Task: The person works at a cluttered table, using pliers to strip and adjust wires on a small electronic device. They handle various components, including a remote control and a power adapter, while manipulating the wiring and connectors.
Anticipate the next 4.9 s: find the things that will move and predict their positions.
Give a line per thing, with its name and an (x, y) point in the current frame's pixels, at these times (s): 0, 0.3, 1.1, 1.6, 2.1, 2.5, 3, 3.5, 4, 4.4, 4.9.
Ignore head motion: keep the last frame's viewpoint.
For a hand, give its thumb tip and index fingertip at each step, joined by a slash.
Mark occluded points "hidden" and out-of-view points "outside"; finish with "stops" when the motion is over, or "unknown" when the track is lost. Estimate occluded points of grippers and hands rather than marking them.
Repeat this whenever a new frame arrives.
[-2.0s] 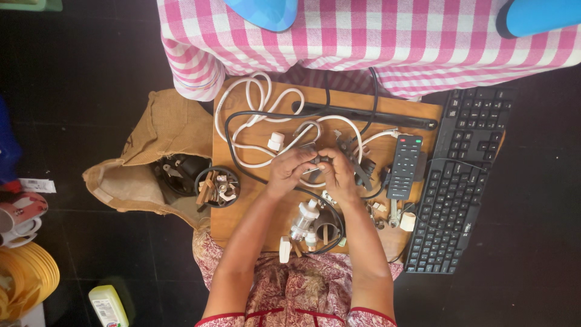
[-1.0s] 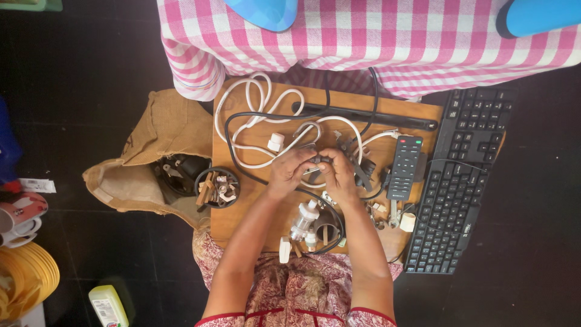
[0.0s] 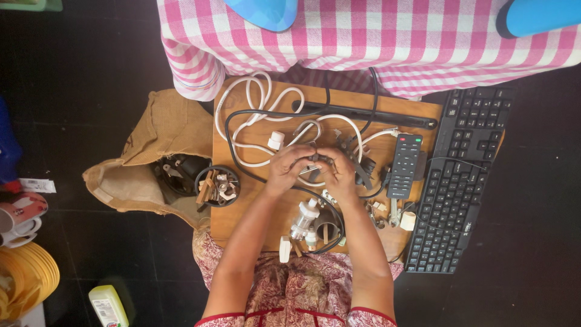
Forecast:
black remote control: (404, 166) (404, 166) (404, 166) (404, 166) (404, 166) (404, 166) (404, 166) (409, 163) (367, 180) (295, 169) (275, 167)
left hand: (312, 161)/(313, 152) (317, 167)/(314, 157) (193, 189)/(193, 187) (161, 196)/(154, 186) (306, 188)/(310, 176) (325, 166)/(328, 158) (329, 168)/(331, 158) (328, 167)/(331, 158) (324, 191)/(331, 168) (290, 178)/(306, 160) (263, 179)/(281, 151)
right hand: (318, 160)/(321, 152) (322, 160)/(324, 155) (323, 153)/(322, 148) (348, 162)/(349, 156) (400, 175)/(417, 164) (358, 178)/(369, 166) (362, 181)/(370, 175) (392, 172)/(422, 158) (370, 187)/(377, 170) (305, 182)/(317, 171) (323, 179)/(323, 167)

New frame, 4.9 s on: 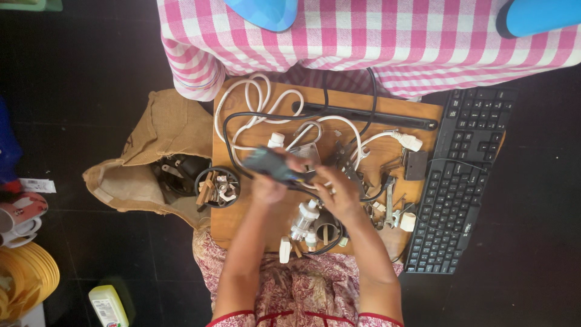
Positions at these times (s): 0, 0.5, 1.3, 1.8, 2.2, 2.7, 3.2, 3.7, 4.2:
black remote control: (275, 167) (251, 159) (267, 150) (274, 152) (276, 151) (291, 158) (291, 156) (296, 159) (289, 159)
left hand: (263, 179)/(281, 151) (236, 168)/(255, 142) (252, 157)/(274, 131) (258, 158)/(282, 134) (259, 155)/(283, 130) (272, 162)/(302, 139) (272, 162)/(299, 137) (280, 165)/(306, 142) (269, 165)/(297, 141)
right hand: (322, 179)/(323, 167) (379, 170)/(373, 163) (331, 218)/(328, 201) (338, 211)/(334, 194) (348, 186)/(353, 170) (337, 185)/(340, 176) (313, 187)/(303, 171) (310, 188)/(306, 173) (303, 189)/(315, 165)

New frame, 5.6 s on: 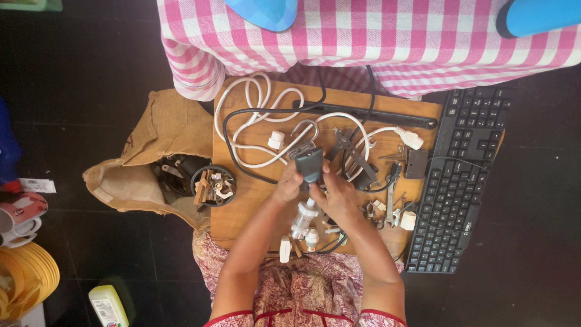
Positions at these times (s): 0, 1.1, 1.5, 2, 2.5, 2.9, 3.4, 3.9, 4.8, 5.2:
black remote control: (310, 167) (305, 163) (304, 164) (304, 167) (311, 184) (309, 178) (316, 181) (303, 167) (299, 163) (298, 158)
left hand: (296, 176)/(323, 154) (293, 164)/(309, 148) (320, 186)/(312, 141) (320, 185)/(310, 156) (333, 187)/(318, 172) (334, 183)/(318, 166) (333, 184)/(322, 172) (319, 179)/(315, 155) (299, 176)/(309, 151) (297, 168)/(313, 150)
right hand: (311, 184)/(321, 164) (316, 184)/(317, 167) (320, 177)/(329, 164) (319, 178)/(328, 162) (337, 168)/(338, 151) (337, 165)/(336, 152) (337, 165)/(340, 152) (334, 169)/(338, 164) (316, 182)/(317, 171) (317, 182)/(316, 172)

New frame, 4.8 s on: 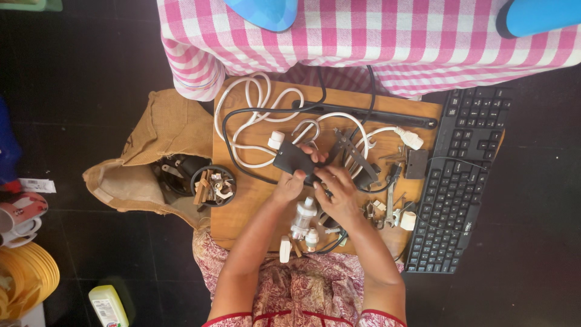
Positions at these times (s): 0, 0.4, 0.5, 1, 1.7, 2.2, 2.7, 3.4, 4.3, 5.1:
black remote control: (300, 163) (298, 158) (299, 159) (301, 159) (314, 164) (313, 161) (308, 158) (299, 161) (150, 195) hidden
left hand: (299, 176)/(309, 152) (297, 168)/(314, 150) (299, 168)/(314, 150) (298, 168)/(315, 149) (320, 174)/(328, 157) (318, 170)/(328, 157) (302, 164)/(317, 148) (286, 162)/(310, 152) (152, 189)/(132, 178) (258, 187)/(259, 172)
right hand: (316, 182)/(317, 172) (317, 182)/(316, 172) (319, 182)/(318, 171) (321, 182)/(317, 174) (320, 180)/(321, 164) (323, 176)/(326, 157) (322, 180)/(323, 159) (352, 176)/(351, 168) (404, 167)/(429, 152) (390, 165)/(397, 155)

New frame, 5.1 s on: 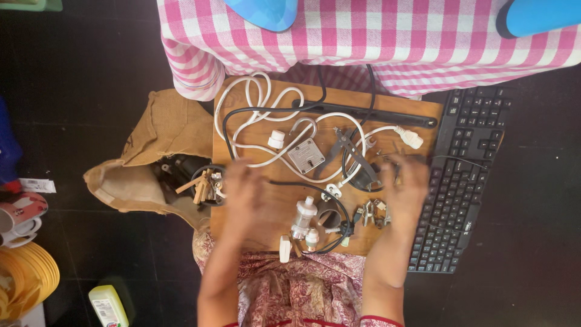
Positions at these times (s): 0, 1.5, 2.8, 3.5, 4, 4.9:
black cylindrical plastic fitting: (363, 179) (316, 157) (317, 158) (316, 177) (311, 160) (298, 153)
left hand: (258, 187)/(259, 173) (309, 164)/(308, 144) (310, 168)/(308, 150) (315, 192)/(326, 177) (313, 169)/(309, 153) (287, 152)/(296, 139)
right hand: (390, 165)/(397, 155) (323, 161)/(329, 147) (327, 165)/(328, 151) (323, 190)/(315, 170) (320, 164)/(322, 148) (343, 160)/(340, 144)

